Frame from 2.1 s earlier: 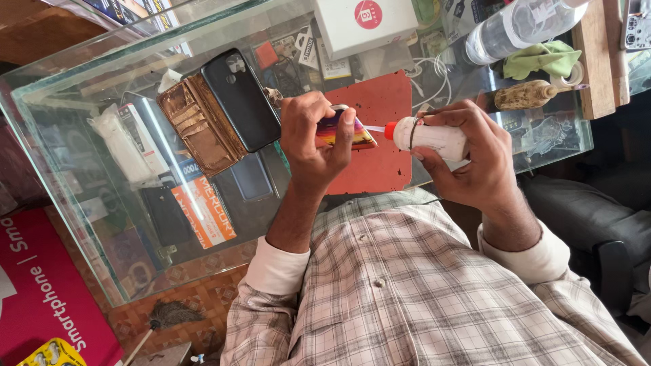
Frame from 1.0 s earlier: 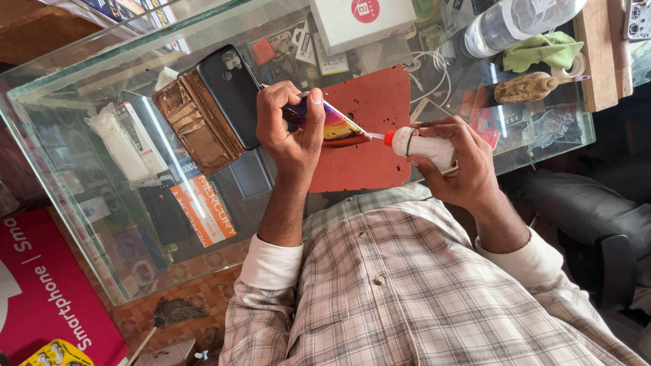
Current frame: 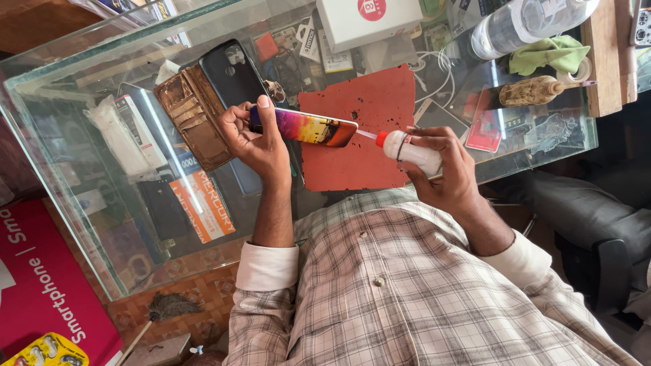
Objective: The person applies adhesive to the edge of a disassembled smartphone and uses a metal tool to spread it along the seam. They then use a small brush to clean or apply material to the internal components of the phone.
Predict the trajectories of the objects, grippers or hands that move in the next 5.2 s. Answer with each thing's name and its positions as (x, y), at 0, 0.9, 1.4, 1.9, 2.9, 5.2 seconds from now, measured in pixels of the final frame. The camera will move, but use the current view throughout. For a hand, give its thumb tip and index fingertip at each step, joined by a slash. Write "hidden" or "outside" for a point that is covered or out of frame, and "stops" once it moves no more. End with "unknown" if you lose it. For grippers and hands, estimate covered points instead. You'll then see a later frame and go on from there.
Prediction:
smartphone with colorful back cover: (303, 126) (320, 119) (359, 113) (357, 119) (353, 112) (365, 104)
white glue bottle with red cap: (410, 151) (420, 156) (448, 159) (426, 165) (392, 172) (575, 87)
left hand: (264, 102)/(248, 111) (289, 110)/(269, 96) (363, 117)/(366, 89) (311, 166)/(364, 86) (298, 152)/(358, 77) (383, 88)/(368, 87)
right hand: (398, 164)/(418, 139) (408, 167)/(430, 138) (422, 173)/(464, 141) (401, 181)/(440, 147) (376, 191)/(397, 159) unknown

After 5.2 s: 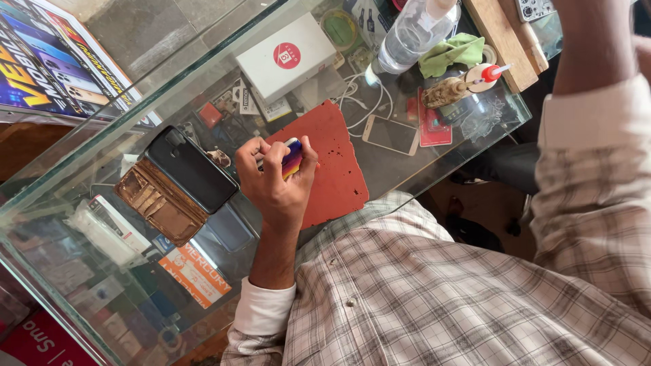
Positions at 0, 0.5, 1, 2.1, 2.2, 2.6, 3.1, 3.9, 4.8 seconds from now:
smartphone with colorful back cover: (289, 159) (293, 162) (290, 165) (282, 191) (284, 194) (297, 193) (304, 195) (314, 199) (299, 195)
long thin metal tool: hidden hidden hidden (365, 118) (368, 129) (401, 182) (395, 188) (374, 144) (362, 164)
left hand: (303, 140)/(284, 146) (308, 142)/(289, 146) (300, 143)/(275, 152) (290, 171)/(260, 182) (296, 173)/(267, 184) (320, 177)/(290, 187) (327, 181)/(300, 189) (335, 185)/(314, 192) (321, 185)/(298, 178)

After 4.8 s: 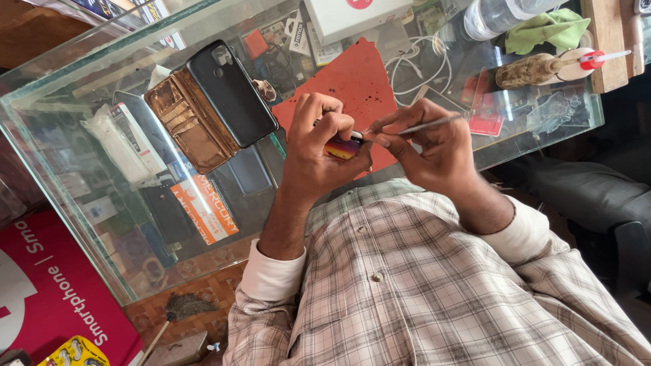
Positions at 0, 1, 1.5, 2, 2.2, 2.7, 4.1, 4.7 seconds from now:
smartphone with colorful back cover: (343, 145) (335, 138) (334, 137) (331, 128) (332, 130) (329, 125) (321, 126) (312, 128)
long thin metal tool: (422, 126) (403, 130) (395, 126) (419, 115) (405, 110) (398, 128) (392, 126) (397, 142)
left hand: (369, 141)/(349, 126) (338, 115)/(319, 118) (333, 113)/(316, 114) (343, 119)/(315, 105) (342, 124)/(313, 105) (342, 120)/(307, 94) (322, 121)/(295, 92) (316, 130)/(274, 106)
right hand: (382, 138)/(391, 132) (367, 129)/(377, 125) (365, 132)/(373, 129) (367, 127)/(374, 122) (367, 124)/(372, 122) (365, 139)/(370, 133) (367, 146)/(371, 142) (370, 154)/(376, 151)

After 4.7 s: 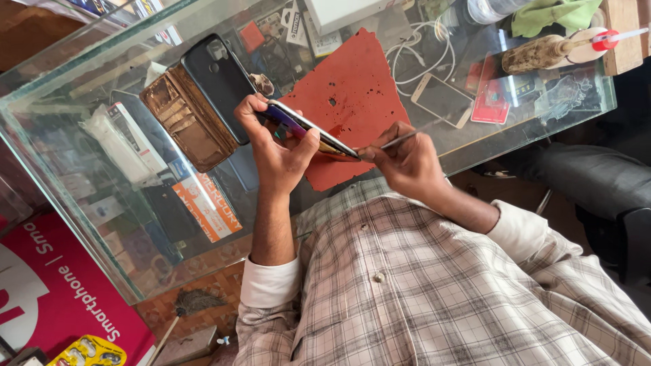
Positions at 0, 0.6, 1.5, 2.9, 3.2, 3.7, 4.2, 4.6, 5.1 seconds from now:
smartphone with colorful back cover: (308, 129) (308, 129) (319, 118) (317, 134) (316, 139) (334, 133) (314, 132) (309, 129) (307, 121)
long thin metal tool: (397, 140) (402, 140) (422, 105) (419, 118) (422, 127) (430, 115) (400, 107) (380, 104) (388, 86)
left hand: (313, 131)/(269, 108) (306, 129)/(260, 105) (348, 120)/(351, 109) (348, 142)/(345, 149) (346, 153)/(343, 163) (352, 149)/(324, 142) (342, 140)/(296, 129) (320, 127)/(290, 122) (315, 122)/(288, 113)
right hand: (369, 153)/(376, 150) (374, 150)/(381, 147) (390, 111)/(398, 110) (385, 127)/(389, 126) (385, 136)/(385, 136) (388, 124)/(396, 121) (360, 125)/(367, 118) (351, 120)/(362, 116) (343, 115)/(353, 111)

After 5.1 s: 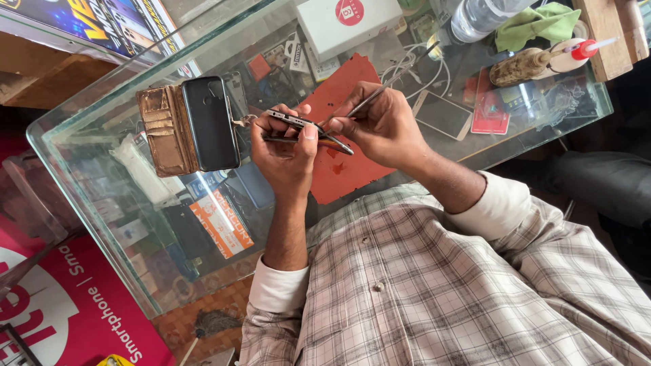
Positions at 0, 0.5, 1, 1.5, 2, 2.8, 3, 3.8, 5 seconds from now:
smartphone with colorful back cover: (303, 130) (303, 129) (299, 124) (304, 120) (306, 123) (302, 119) (298, 119) (299, 116) (321, 111)
long thin metal tool: (374, 96) (374, 105) (383, 134) (373, 98) (370, 115) (371, 122) (381, 143) (387, 143) (386, 117)
left hand: (310, 130)/(286, 124) (305, 127)/(282, 124) (299, 125)/(279, 121) (330, 128)/(285, 109) (326, 131)/(286, 108) (320, 130)/(280, 106) (323, 126)/(283, 110) (318, 122)/(281, 105) (343, 132)/(306, 103)
right hand: (335, 124)/(345, 120) (336, 128)/(347, 123) (342, 134)/(353, 134) (345, 120)/(355, 116) (347, 129)/(357, 125) (347, 133)/(355, 130) (347, 141)/(353, 138) (354, 139)/(361, 138) (360, 135)/(367, 133)

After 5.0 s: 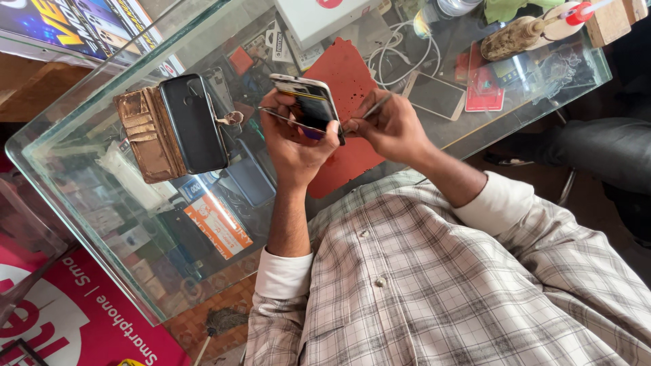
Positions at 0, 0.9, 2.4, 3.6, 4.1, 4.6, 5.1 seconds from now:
smartphone with colorful back cover: (307, 106) (283, 110) (291, 99) (284, 102) (276, 104) (277, 117) (283, 127)
long thin metal tool: (376, 106) (391, 125) (390, 117) (374, 109) (390, 122) (378, 107) hidden
left hand: (333, 126)/(291, 99) (296, 116)/(259, 100) (303, 113)/(270, 85) (295, 113)/(263, 88) (282, 113)/(250, 98) (276, 113)/(250, 105) (275, 120)/(254, 115)

